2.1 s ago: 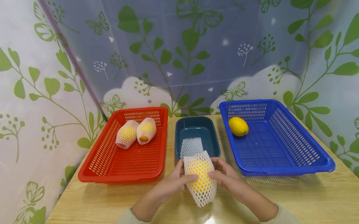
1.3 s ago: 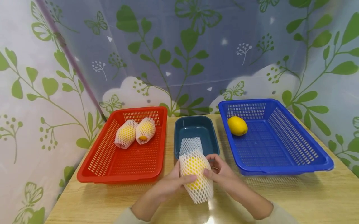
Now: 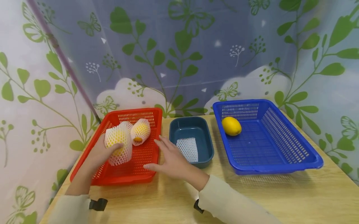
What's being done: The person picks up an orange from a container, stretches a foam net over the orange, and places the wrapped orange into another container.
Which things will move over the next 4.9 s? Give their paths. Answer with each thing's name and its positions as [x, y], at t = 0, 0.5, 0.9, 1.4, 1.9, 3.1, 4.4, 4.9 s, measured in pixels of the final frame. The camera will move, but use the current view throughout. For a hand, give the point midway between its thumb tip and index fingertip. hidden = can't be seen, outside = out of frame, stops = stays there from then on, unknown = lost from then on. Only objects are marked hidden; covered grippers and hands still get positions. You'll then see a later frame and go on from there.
orange wrapped in white foam net: [118, 144] [114, 153] [117, 156] [121, 156] [124, 156] [130, 160] stops
left hand: [121, 137] [117, 148] [120, 151] [124, 150] [127, 148] [152, 128] [230, 151] unknown

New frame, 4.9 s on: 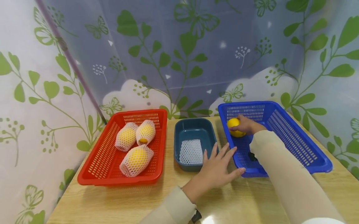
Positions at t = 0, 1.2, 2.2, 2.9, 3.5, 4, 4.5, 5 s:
yellow orange: [236, 128] [236, 119] [217, 128] [201, 154] [200, 154] [197, 152] [198, 151] [198, 162]
right hand: [231, 124] [233, 116] [214, 129] [201, 156] [204, 148] [203, 144] [201, 144] [199, 158]

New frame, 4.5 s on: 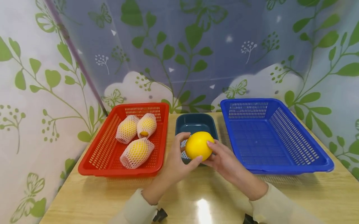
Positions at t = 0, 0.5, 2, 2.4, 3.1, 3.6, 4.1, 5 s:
yellow orange: [200, 146] [199, 158] [199, 181] stops
left hand: [195, 143] [193, 146] [197, 173] [198, 173] stops
right hand: [203, 140] [201, 153] [198, 176] [201, 169] [192, 141] [190, 147] [188, 149] [192, 145]

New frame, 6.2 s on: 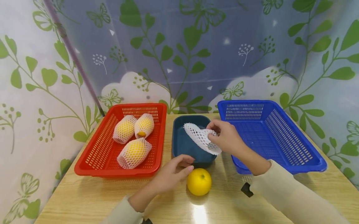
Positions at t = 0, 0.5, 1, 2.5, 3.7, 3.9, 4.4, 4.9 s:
white foam net: [202, 139] [202, 151] [200, 150] [201, 159] [200, 178] stops
left hand: [193, 160] [185, 140] [185, 143] [192, 154] [186, 179] [186, 179] [187, 175] [188, 174]
right hand: [207, 133] [207, 143] [207, 145] [205, 156] [209, 171] [208, 169] [209, 170] [208, 173]

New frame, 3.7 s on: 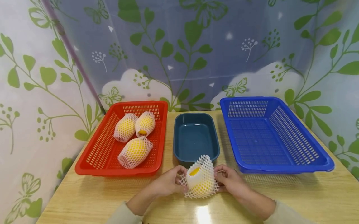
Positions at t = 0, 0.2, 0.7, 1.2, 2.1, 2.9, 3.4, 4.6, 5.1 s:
yellow orange: [201, 182] [201, 182] [201, 182] [201, 182] [203, 169] [198, 166] [199, 166] [198, 166] [201, 168]
white foam net: [201, 178] [201, 177] [200, 177] [201, 177] [202, 159] [199, 161] [200, 160] [199, 164] [201, 167]
left hand: [188, 179] [188, 179] [188, 174] [189, 174] [191, 156] [188, 150] [189, 153] [188, 154] [190, 160]
right hand: [211, 171] [210, 169] [211, 169] [210, 172] [209, 154] stops

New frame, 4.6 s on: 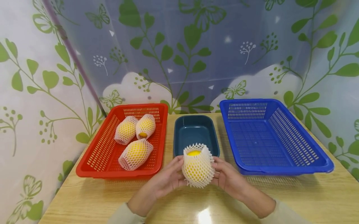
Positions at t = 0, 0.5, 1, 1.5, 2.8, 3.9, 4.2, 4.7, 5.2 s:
white foam net: [199, 166] [201, 168] [201, 166] [198, 165] [203, 167] [195, 169] [196, 170] [197, 171] [198, 175]
left hand: [187, 156] [190, 161] [187, 157] [186, 151] [189, 153] [189, 155] [189, 156] [190, 158] [193, 162]

